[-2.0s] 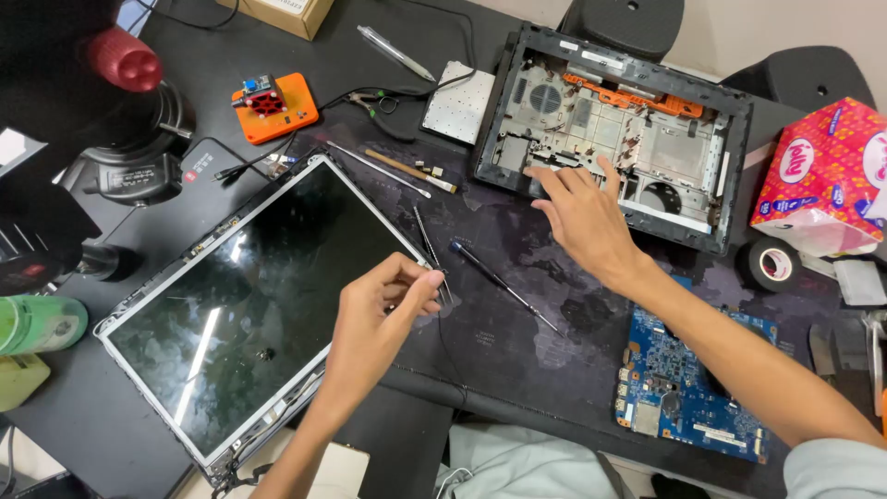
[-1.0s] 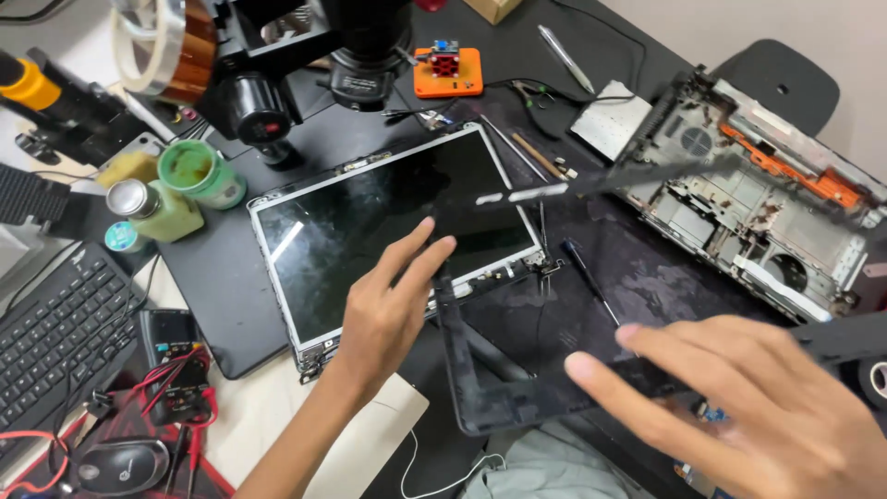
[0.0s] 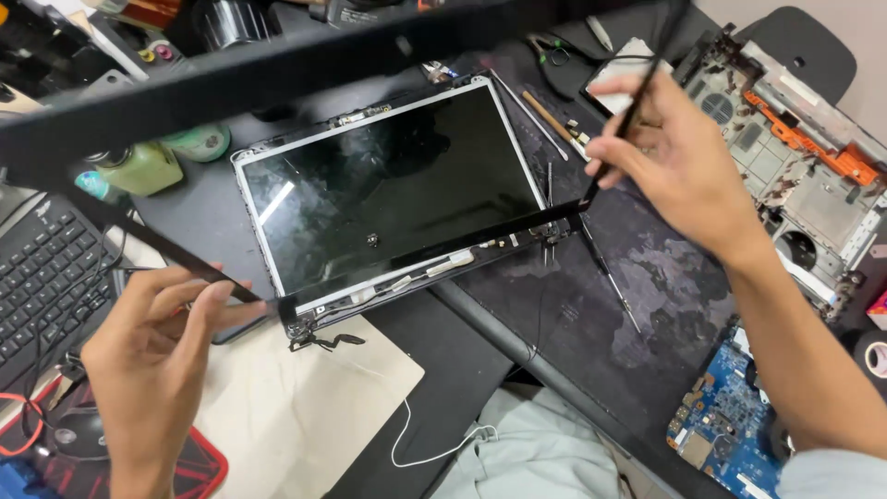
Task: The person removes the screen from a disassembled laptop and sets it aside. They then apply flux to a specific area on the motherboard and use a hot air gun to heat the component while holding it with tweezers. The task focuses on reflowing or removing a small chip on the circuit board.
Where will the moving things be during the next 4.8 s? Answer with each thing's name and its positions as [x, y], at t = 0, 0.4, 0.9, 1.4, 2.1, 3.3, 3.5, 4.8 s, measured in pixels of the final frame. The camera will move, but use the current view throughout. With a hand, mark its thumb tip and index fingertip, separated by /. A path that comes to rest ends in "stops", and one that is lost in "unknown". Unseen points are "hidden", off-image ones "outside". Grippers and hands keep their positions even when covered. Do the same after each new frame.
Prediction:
black Acer screen bezel: [381, 173] [392, 216] [383, 193] [377, 199] [381, 208] stops
left hand: [220, 293]/[210, 283] [248, 324]/[244, 315] [262, 297]/[249, 262] [266, 304]/[246, 272] [275, 309]/[249, 274] [487, 288]/[496, 255] [504, 275]/[509, 246] [449, 347]/[462, 298]
right hand: [597, 142]/[599, 92] [573, 155]/[565, 113] [524, 160]/[515, 116] [523, 169]/[513, 118] [523, 177]/[516, 130] [549, 253]/[549, 238] [548, 252]/[549, 239] [536, 208]/[554, 208]

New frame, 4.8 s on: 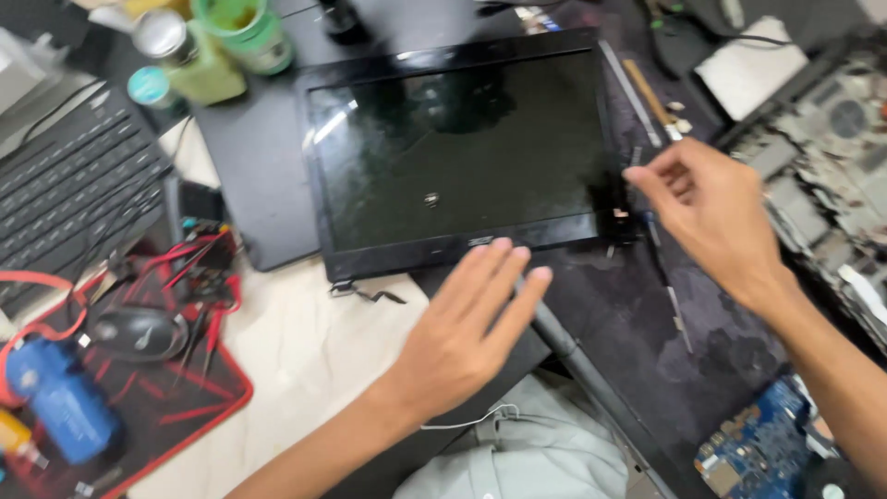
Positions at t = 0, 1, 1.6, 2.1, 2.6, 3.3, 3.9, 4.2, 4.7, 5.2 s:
black Acer screen bezel: [464, 155] [443, 171] [439, 158] [445, 142] [447, 158] [424, 145] [387, 108] [384, 114] [368, 109] [381, 115]
laptop LCD panel with lid and cables: [464, 155] [443, 171] [439, 158] [445, 142] [447, 158] [424, 145] [387, 108] [384, 114] [368, 109] [381, 115]
left hand: [505, 319]/[535, 271] [329, 316]/[326, 296] [327, 318]/[327, 282] [303, 259]/[288, 237] [295, 233]/[314, 234] [219, 273]/[218, 267] [183, 196]/[176, 171] [183, 200]/[177, 176] [112, 178]/[103, 140] [86, 186]/[31, 103]
right hand: [624, 185]/[643, 190] [388, 293]/[362, 276] [446, 212]/[439, 198] [614, 110]/[626, 84] [610, 136]/[601, 123] [639, 165]/[628, 150] [599, 94]/[626, 16] [594, 91]/[612, 24] [694, 33]/outside outside

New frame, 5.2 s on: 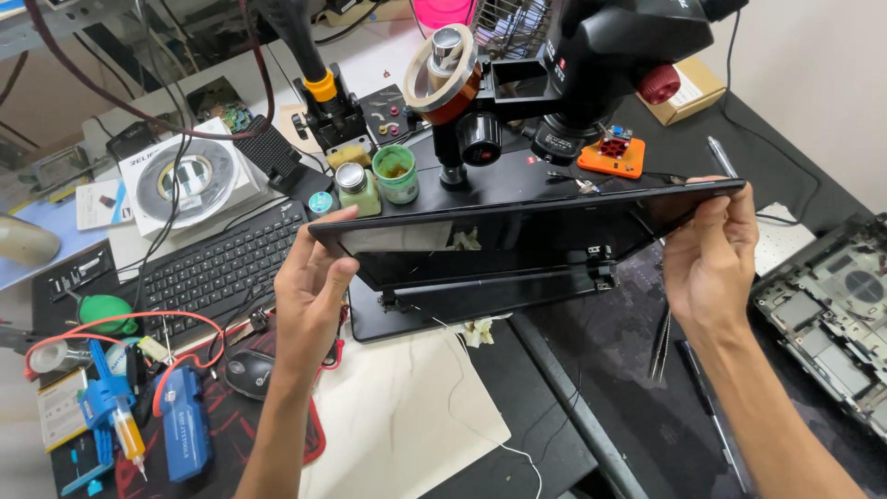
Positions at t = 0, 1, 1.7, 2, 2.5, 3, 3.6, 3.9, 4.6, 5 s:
black Acer screen bezel: [510, 243] [531, 252] [508, 256] [526, 250] [505, 255] [490, 254] [485, 257] [499, 263] [515, 245] [646, 307]
laptop LCD panel with lid and cables: [510, 243] [531, 252] [508, 256] [526, 250] [505, 255] [490, 254] [485, 257] [499, 263] [515, 245] [646, 307]
left hand: [360, 258]/[351, 218] [604, 265]/[591, 201] [597, 254]/[607, 214] [482, 264]/[492, 232] [428, 272]/[433, 233] [389, 266]/[376, 246] [335, 270]/[349, 248] [359, 295]/[364, 285] [348, 293]/[359, 286] [438, 367]/[449, 343]
right hand: [716, 197]/[703, 195] [758, 205]/[731, 207] [665, 233]/[666, 220] [635, 240]/[644, 220] [563, 247]/[556, 229] [559, 245]/[552, 226] [562, 249]/[555, 221] [633, 237]/[671, 170] [641, 266]/[640, 251] [803, 365]/[777, 326]

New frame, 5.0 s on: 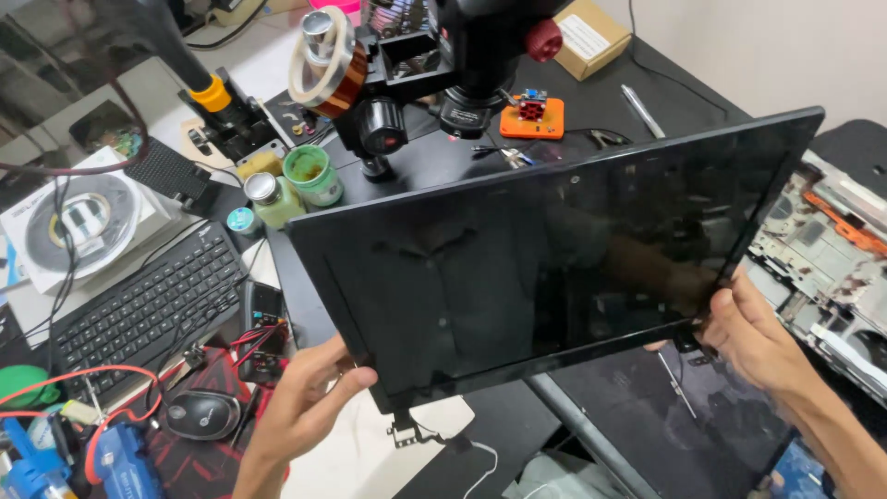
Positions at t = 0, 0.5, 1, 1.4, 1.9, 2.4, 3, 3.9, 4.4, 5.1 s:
black Acer screen bezel: [547, 270] [761, 257] outside outside [877, 235] [839, 234] [586, 253] stops
laptop LCD panel with lid and cables: [547, 270] [761, 257] outside outside [879, 233] [840, 232] [586, 253] stops
black computer mouse: [201, 414] [201, 414] [201, 414] [201, 414] [201, 414] [201, 414] [201, 414] [147, 414] [153, 413] [168, 419]
left hand: [369, 370]/[378, 343] [525, 252]/[545, 248] [690, 250]/[687, 212] [715, 239]/[713, 236] [714, 244]/[709, 248] [711, 257]/[715, 259] [267, 328]/[289, 322] [81, 498]/[114, 436] outside/[114, 437] [375, 320]/[386, 304]
right hand: [716, 291]/[692, 259] [878, 389]/[844, 315] outside outside outside outside [411, 355]/[386, 346] [182, 456]/[142, 425] [197, 465]/[146, 435] [362, 321]/[342, 266]

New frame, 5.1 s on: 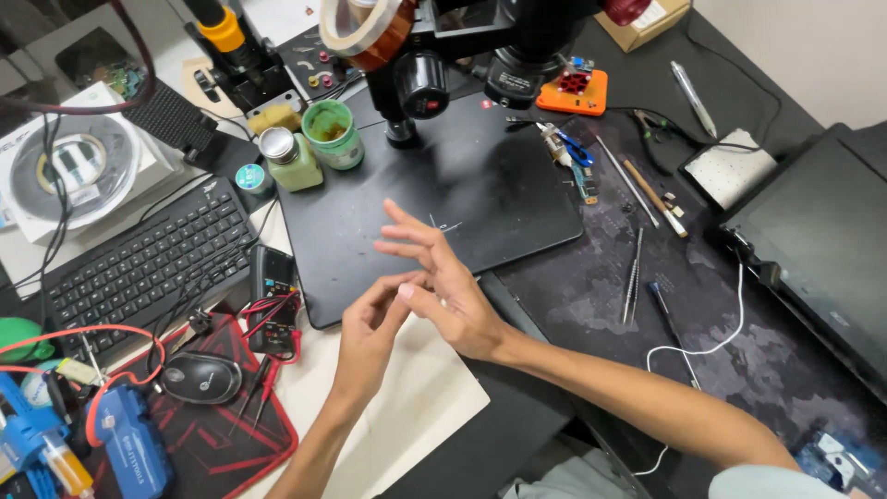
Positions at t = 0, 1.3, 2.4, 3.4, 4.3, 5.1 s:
blue laptop motherboard: [838, 464] [838, 464] [838, 464] [838, 464] outside outside
cooling fan with heatsink: [845, 464] [845, 464] [845, 464] outside outside outside
left hand: [409, 293]/[421, 276] [492, 290]/[472, 261] [624, 287]/[619, 265] [818, 470]/[839, 452] [820, 488]/[840, 492] outside/[878, 457]
right hand: [405, 295]/[387, 234] [504, 289]/[500, 218] [665, 270]/[622, 258] outside outside outside

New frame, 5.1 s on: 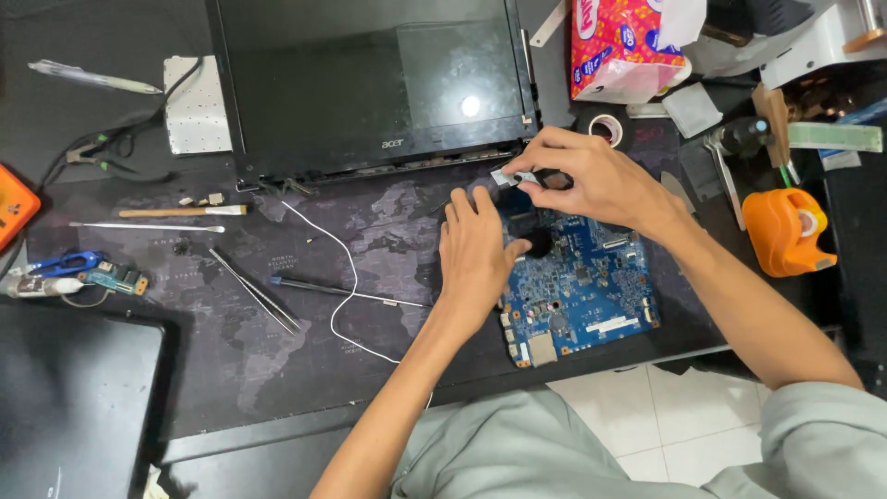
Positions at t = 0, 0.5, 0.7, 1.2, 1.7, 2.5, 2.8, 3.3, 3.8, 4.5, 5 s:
blue laptop motherboard: [575, 284] [479, 326] [414, 313] [249, 402] [131, 497] outside outside stops
cooling fan with heatsink: [561, 184] [568, 169] [558, 191] [514, 229] [514, 229] [514, 229] hidden hidden hidden hidden hidden
left hand: [526, 245]/[487, 203] [401, 288]/[370, 259] [277, 302]/[236, 275] outside outside outside outside outside outside outside outside
right hand: [525, 193]/[509, 170] [542, 191]/[520, 174] [531, 200]/[513, 179] [322, 353]/[291, 323] [180, 468]/[152, 441] outside/[18, 488] outside outside outside outside outside

